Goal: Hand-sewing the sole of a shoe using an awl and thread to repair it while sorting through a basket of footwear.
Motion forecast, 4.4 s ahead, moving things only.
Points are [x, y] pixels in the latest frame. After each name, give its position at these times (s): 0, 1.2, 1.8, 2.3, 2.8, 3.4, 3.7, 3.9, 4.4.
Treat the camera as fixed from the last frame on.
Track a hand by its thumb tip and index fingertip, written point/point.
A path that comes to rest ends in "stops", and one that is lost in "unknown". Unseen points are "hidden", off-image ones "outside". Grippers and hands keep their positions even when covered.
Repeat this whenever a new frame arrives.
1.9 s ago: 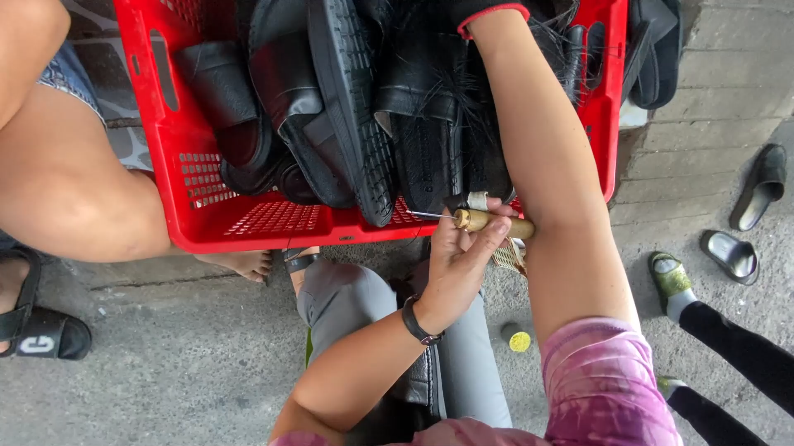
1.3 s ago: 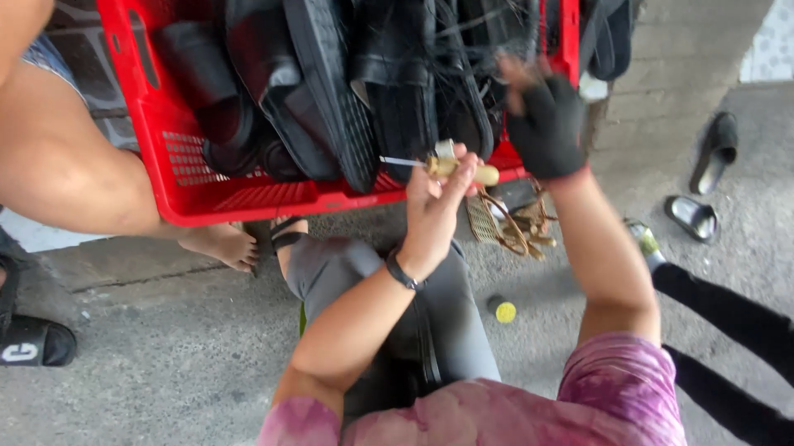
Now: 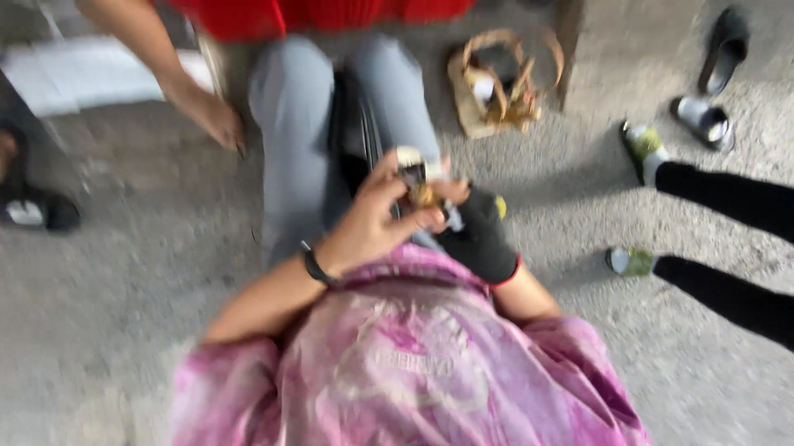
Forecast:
wooden-handled awl: [423, 196] [406, 204] [384, 225] [351, 240] [342, 238] hidden hidden hidden [373, 240]
black leather slide sandal: [354, 130] [354, 130] [348, 174] [332, 172] [333, 169] [336, 174] stops
left hand: [440, 216]/[432, 169] [370, 254]/[331, 217] [356, 272]/[332, 208] [315, 268]/[295, 217] [320, 262]/[302, 217] [330, 262]/[314, 227] [326, 258]/[309, 231] [326, 262]/[307, 233] [310, 254]/[285, 258]
right hand: [422, 214]/[433, 181] [402, 203]/[394, 193] [384, 229]/[372, 216] [358, 248]/[339, 227] [349, 244]/[331, 228] [359, 250]/[341, 233] [361, 248]/[344, 226] [354, 245]/[332, 231] [366, 252]/[367, 219]

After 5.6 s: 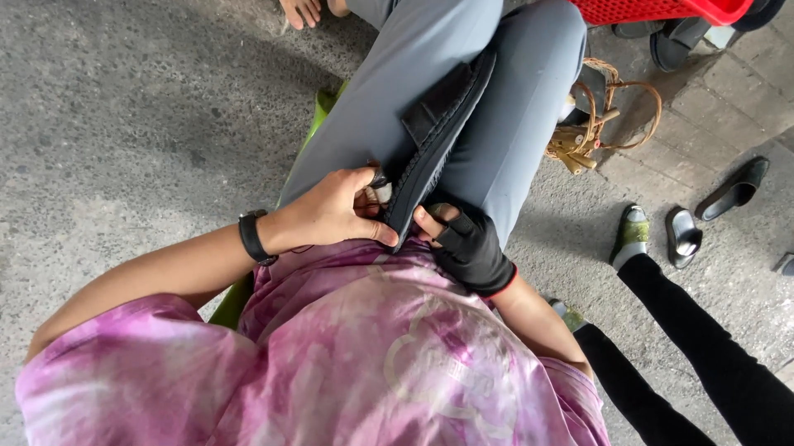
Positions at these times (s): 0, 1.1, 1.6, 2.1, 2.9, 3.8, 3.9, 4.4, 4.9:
wooden-handled awl: hidden [422, 228] hidden hidden hidden [470, 258] [474, 260] [490, 260] [539, 280]
black leather slide sandal: [439, 142] [441, 148] [443, 150] [452, 145] [434, 145] [446, 151] [455, 154] [460, 149] [453, 155]
black sewing thread: [367, 208] [382, 218] [357, 199] [329, 180] hidden hidden hidden [457, 241] [476, 240]
left hand: [402, 246]/[378, 208] [381, 238]/[371, 212] [399, 235]/[379, 230] [426, 253]/[424, 218] [396, 251]/[403, 191] [423, 266]/[411, 188] [429, 271]/[418, 199] [434, 266]/[426, 189] [428, 266]/[417, 198]
right hand: [421, 232]/[418, 209] [418, 241]/[419, 217] [438, 241]/[422, 216] [449, 260]/[435, 226] [663, 335]/[683, 322] [446, 253]/[452, 244] [447, 254]/[456, 246] [474, 251]/[483, 245] [508, 282]/[503, 274]

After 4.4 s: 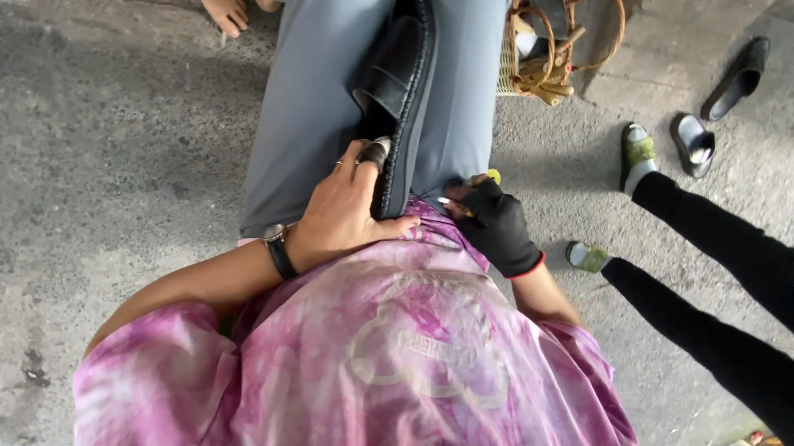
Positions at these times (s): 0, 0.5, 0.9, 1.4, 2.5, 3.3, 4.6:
wooden-handled awl: [462, 208] [510, 213] [541, 182] [459, 230] [453, 145] [454, 154] [450, 152]
black leather slide sandal: [399, 102] [393, 110] [391, 104] [387, 108] [450, 45] [442, 42] [445, 38]
black sewing thread: [426, 198] [438, 190] [450, 142] [450, 139] hidden [519, 110] [519, 110]
left hand: [407, 229]/[378, 153] [400, 230]/[371, 164] [404, 227]/[375, 146] [402, 230]/[371, 151] [400, 153]/[415, 107] [387, 151]/[396, 123] [386, 153]/[396, 128]
right hand: [444, 204]/[450, 195] [479, 223]/[473, 217] [520, 164]/[522, 148] [436, 243]/[425, 242] [427, 156]/[429, 132] [423, 157]/[424, 126] [422, 155]/[422, 132]

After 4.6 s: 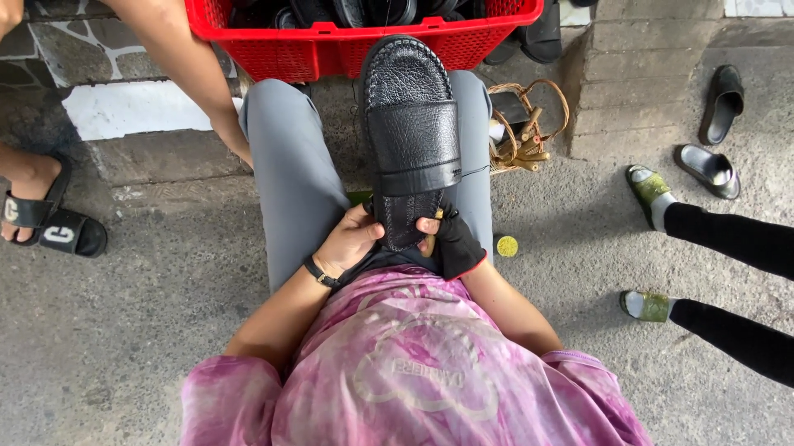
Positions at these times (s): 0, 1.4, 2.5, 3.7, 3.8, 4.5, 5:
black leather slide sandal: [409, 142] [392, 183] stops
left hand: [388, 230]/[391, 210] [389, 206]/[403, 203] [388, 204]/[400, 201] stops
right hand: [415, 225]/[412, 209] [404, 207]/[418, 235] [404, 207]/[416, 236] [406, 206]/[418, 233] [406, 206]/[415, 225] [403, 206]/[415, 234] [400, 206]/[414, 237]

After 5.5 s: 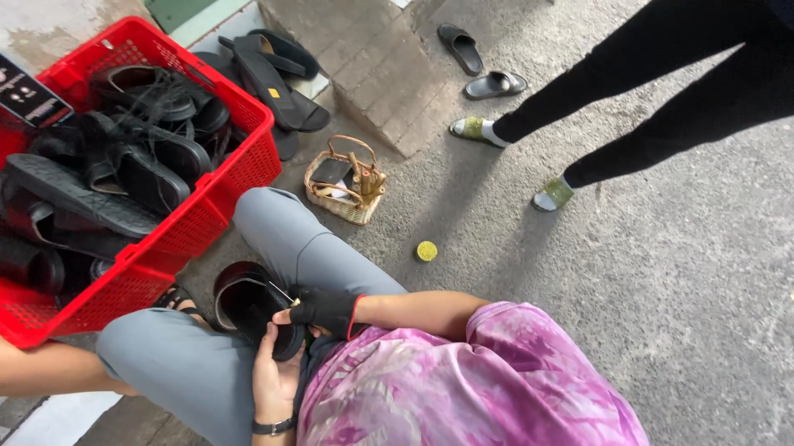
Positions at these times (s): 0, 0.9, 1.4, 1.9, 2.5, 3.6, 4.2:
wooden-handled awl: [295, 302] [294, 304] [295, 306] [311, 298] [327, 291] [321, 300] [309, 307]
black leather slide sandal: [258, 308] [257, 310] [258, 313] [213, 295] [253, 278] [229, 295] [232, 293]
left hand: [270, 326]/[283, 318] [272, 326]/[286, 319] [272, 326]/[289, 319] [299, 322]/[276, 309] [308, 332]/[270, 317] [299, 332]/[268, 320] [249, 345]/[265, 315]
right hand: [273, 322]/[311, 331] [271, 323]/[301, 329] [272, 322]/[306, 330] [301, 326]/[296, 308] [323, 311]/[322, 305] [310, 319]/[311, 316] [291, 335]/[278, 306]

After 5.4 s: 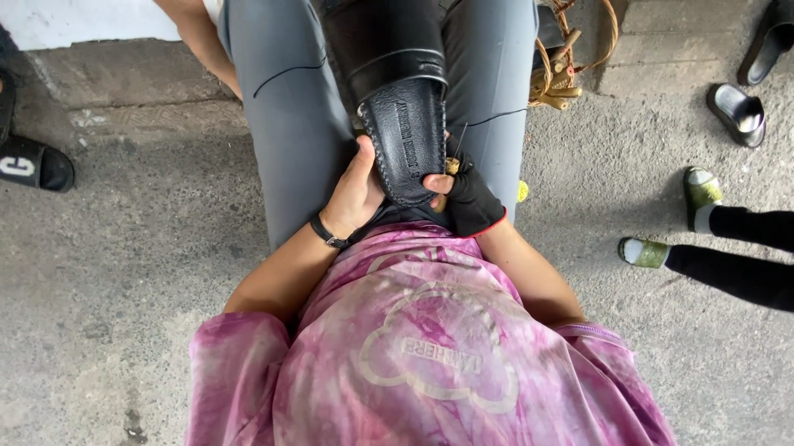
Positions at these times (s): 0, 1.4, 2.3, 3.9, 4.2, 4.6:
wooden-handled awl: [452, 167] [466, 171] [501, 183] [500, 173] [513, 162] [658, 92]
black leather slide sandal: [395, 77] [316, 110] [406, 129] [391, 132] [383, 129] outside
left hand: [365, 134]/[408, 122] [192, 114]/[268, 44] [336, 154]/[371, 116] [334, 167]/[342, 118] [315, 146]/[335, 104] [388, 207]/[408, 165]
right hand: [416, 179]/[419, 132] [457, 172]/[439, 117] [543, 143]/[516, 98] [537, 131]/[501, 100] [479, 170]/[502, 129] [594, 81]/outside

